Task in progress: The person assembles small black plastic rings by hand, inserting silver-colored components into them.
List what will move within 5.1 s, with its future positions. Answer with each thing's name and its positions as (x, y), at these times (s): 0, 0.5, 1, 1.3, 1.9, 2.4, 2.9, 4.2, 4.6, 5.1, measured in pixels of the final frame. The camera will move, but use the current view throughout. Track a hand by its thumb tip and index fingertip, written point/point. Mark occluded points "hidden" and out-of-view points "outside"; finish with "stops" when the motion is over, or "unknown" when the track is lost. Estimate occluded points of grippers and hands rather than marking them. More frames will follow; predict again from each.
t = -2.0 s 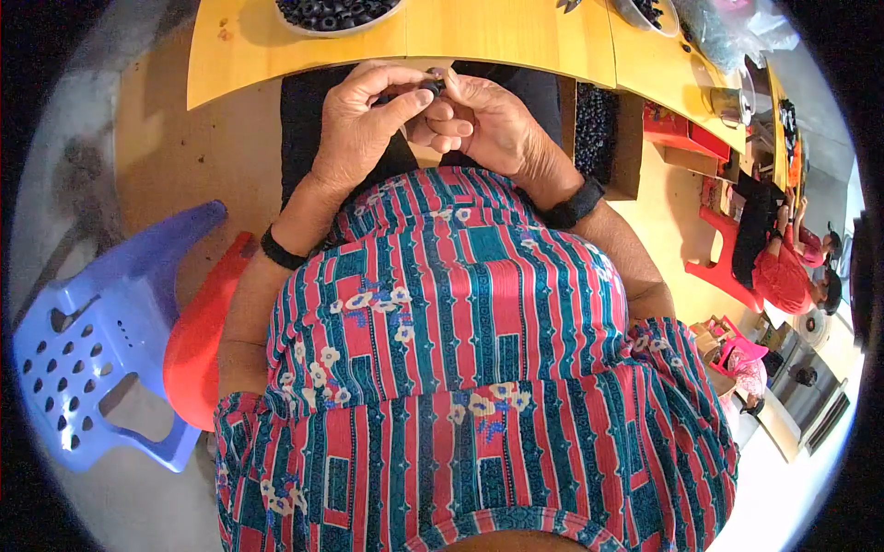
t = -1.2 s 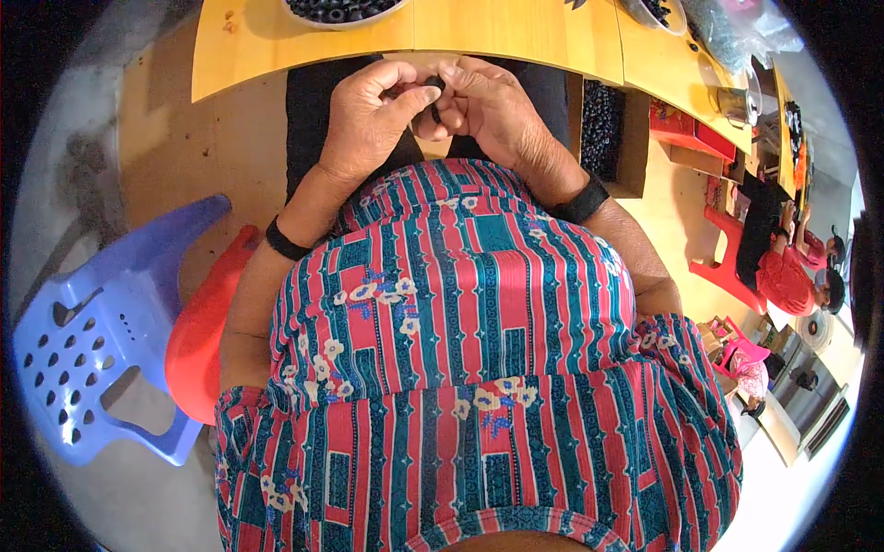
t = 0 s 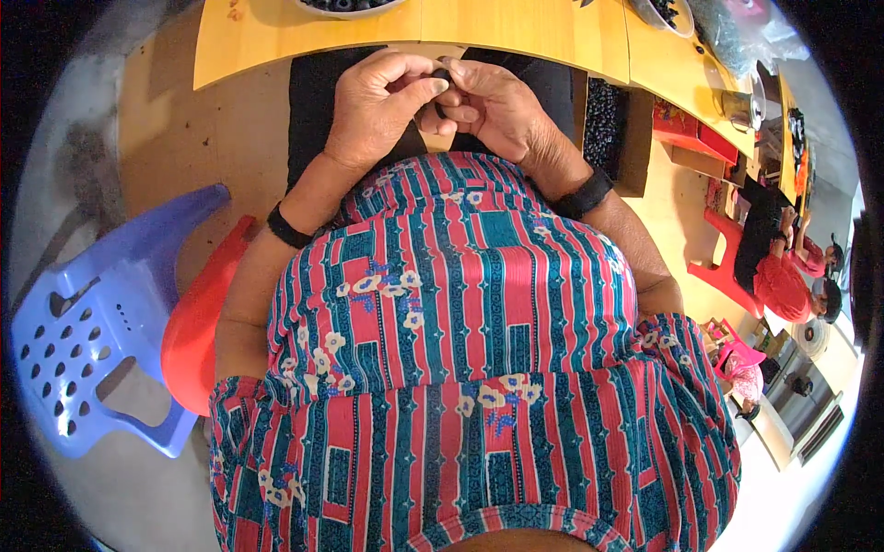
left hand: (437, 84)/(433, 75) (419, 65)/(435, 47) (416, 70)/(435, 55) (417, 69)/(430, 52) (414, 71)/(427, 47) (411, 74)/(427, 57) (423, 85)/(436, 62) (426, 83)/(432, 72) stops
right hand: (456, 63)/(443, 87) (439, 88)/(444, 72) (432, 103)/(439, 67) (430, 104)/(436, 67) (433, 101)/(433, 67) (438, 93)/(437, 75) (438, 102)/(437, 88) (460, 61)/(439, 66) (457, 65)/(437, 65) (457, 69)/(441, 66)

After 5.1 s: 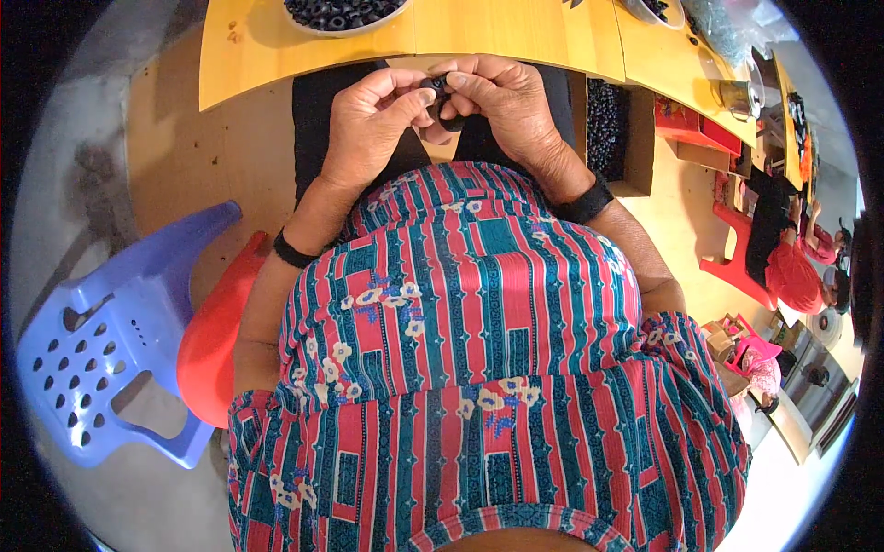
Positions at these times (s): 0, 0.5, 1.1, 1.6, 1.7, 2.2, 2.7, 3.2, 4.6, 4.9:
left hand: (426, 93)/(429, 86) (426, 96)/(427, 88) (429, 96)/(426, 89) (426, 99)/(428, 89) (428, 98)/(427, 90) (429, 97)/(428, 92) (432, 96)/(436, 87) (428, 96)/(428, 90) (439, 107)/(445, 83) (438, 108)/(447, 92)
right hand: (453, 79)/(438, 77) (448, 81)/(436, 76) (451, 83)/(438, 76) (449, 81)/(438, 85) (450, 79)/(439, 84) (447, 85)/(441, 81) (444, 85)/(443, 90) (452, 79)/(443, 87) (442, 104)/(425, 96) (441, 109)/(427, 98)

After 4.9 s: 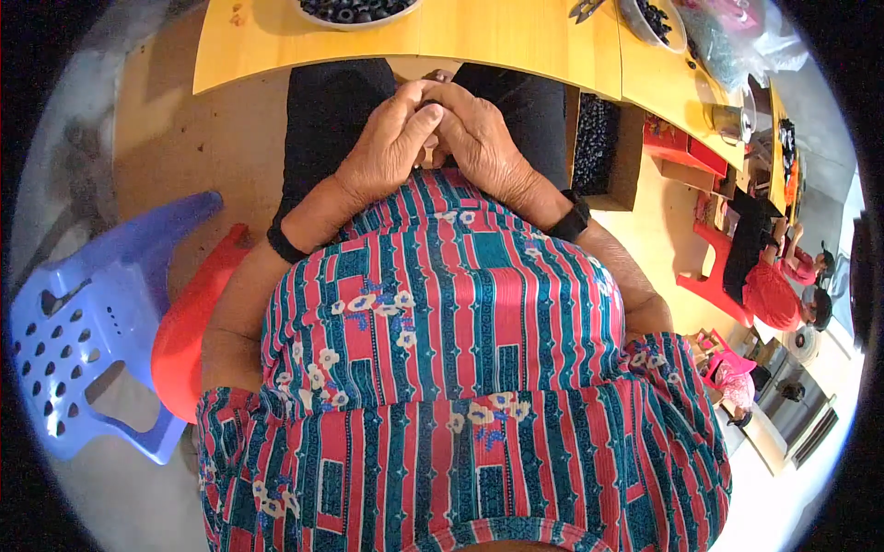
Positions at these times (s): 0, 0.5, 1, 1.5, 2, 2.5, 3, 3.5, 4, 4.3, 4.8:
small black plastic ring: (428, 103) (452, 82) hidden hidden hidden hidden hidden hidden hidden hidden hidden
small black plastic ring: hidden hidden hidden hidden hidden hidden (412, 40) (417, 60) (421, 72) (402, 90) (398, 99)
left hand: (432, 109)/(442, 95) (430, 89)/(448, 88) (372, 120)/(383, 107) (383, 106)/(397, 98) (390, 105)/(403, 99) (388, 101)/(402, 94) (387, 84)/(391, 57) (411, 74)/(410, 53) (417, 80)/(415, 65) (398, 98)/(397, 87) (396, 107)/(395, 98)
right hand: (436, 111)/(422, 99) (468, 76)/(441, 94) (661, 28)/(651, 23) (508, 3)/outside (398, 4)/outside outside (422, 48)/(409, 43) (434, 61)/(419, 80) (436, 66)/(428, 97) (466, 34)/(462, 40) (513, 5)/outside

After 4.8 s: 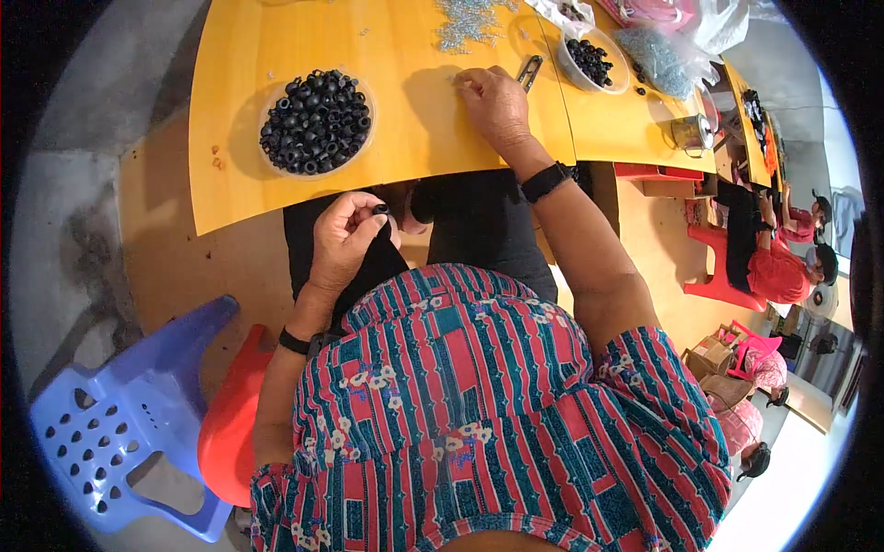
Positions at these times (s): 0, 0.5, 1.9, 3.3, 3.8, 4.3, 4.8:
small black plastic ring: (380, 210) (381, 209) (378, 190) (390, 195) (389, 208) (388, 201) (393, 200)
small silver spring: (454, 81) (454, 81) hidden (387, 198) hidden hidden hidden
left hand: (380, 217)/(378, 209) (382, 219)/(379, 208) (380, 199)/(378, 190) (392, 204)/(385, 196) (389, 214)/(389, 207) (391, 211)/(388, 199) (395, 212)/(393, 198)
right hand: (464, 89)/(465, 78) (454, 87)/(450, 71) (427, 100)/(430, 87) (395, 185)/(390, 184) (399, 178)/(396, 175) (368, 109)/(358, 98) (360, 109)/(354, 96)

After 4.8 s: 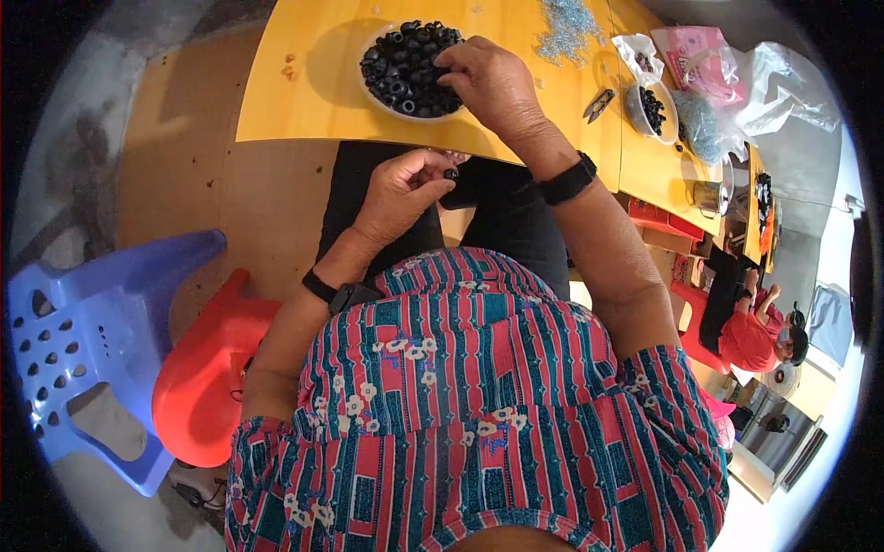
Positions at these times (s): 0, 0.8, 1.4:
small black plastic ring: hidden (443, 70) (480, 111)
right hand: (448, 77)/(446, 63) (448, 76)/(445, 61) (479, 120)/(478, 107)

